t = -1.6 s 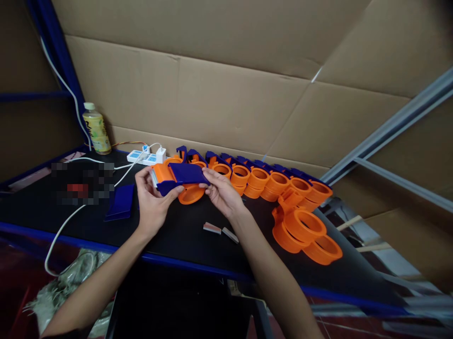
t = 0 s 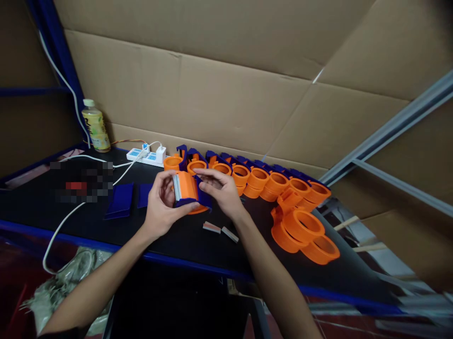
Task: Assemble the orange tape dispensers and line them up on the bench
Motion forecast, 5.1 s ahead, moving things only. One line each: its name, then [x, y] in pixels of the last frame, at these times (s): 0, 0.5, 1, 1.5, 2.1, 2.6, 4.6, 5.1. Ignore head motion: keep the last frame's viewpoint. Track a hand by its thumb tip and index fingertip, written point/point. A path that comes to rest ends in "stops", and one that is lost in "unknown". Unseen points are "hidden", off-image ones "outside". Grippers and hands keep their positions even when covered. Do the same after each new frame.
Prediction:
orange and blue tape dispenser: [190, 189] [189, 189] [194, 198] [195, 198] [195, 199] [192, 198] [359, 225] [343, 233]
left hand: [199, 205]/[178, 173] [202, 207]/[180, 174] [204, 219]/[188, 181] [201, 218]/[190, 181] [200, 220]/[191, 182] [198, 221]/[191, 180] [188, 181]/[203, 188] [192, 185]/[205, 193]
right hand: [199, 184]/[195, 170] [199, 184]/[195, 177] [204, 185]/[202, 180] [204, 184]/[201, 183] [205, 184]/[203, 184] [201, 185]/[202, 184] [349, 221]/[361, 224] [338, 234]/[342, 227]

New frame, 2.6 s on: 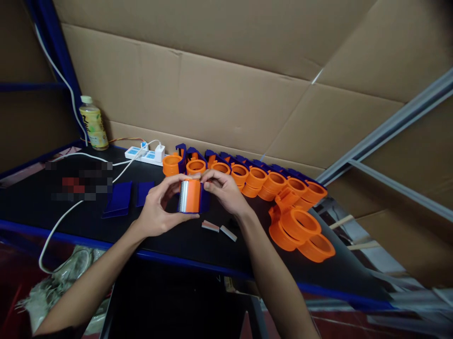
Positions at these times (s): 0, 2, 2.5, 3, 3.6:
orange and blue tape dispenser: [193, 197] [355, 224] [339, 232] [344, 234] [353, 237]
left hand: [199, 220]/[191, 179] [189, 180]/[203, 187] [192, 184]/[205, 192] [193, 186]/[206, 196] [193, 187]/[206, 196]
right hand: [202, 184]/[202, 183] [346, 221]/[357, 223] [334, 233]/[338, 226] unknown

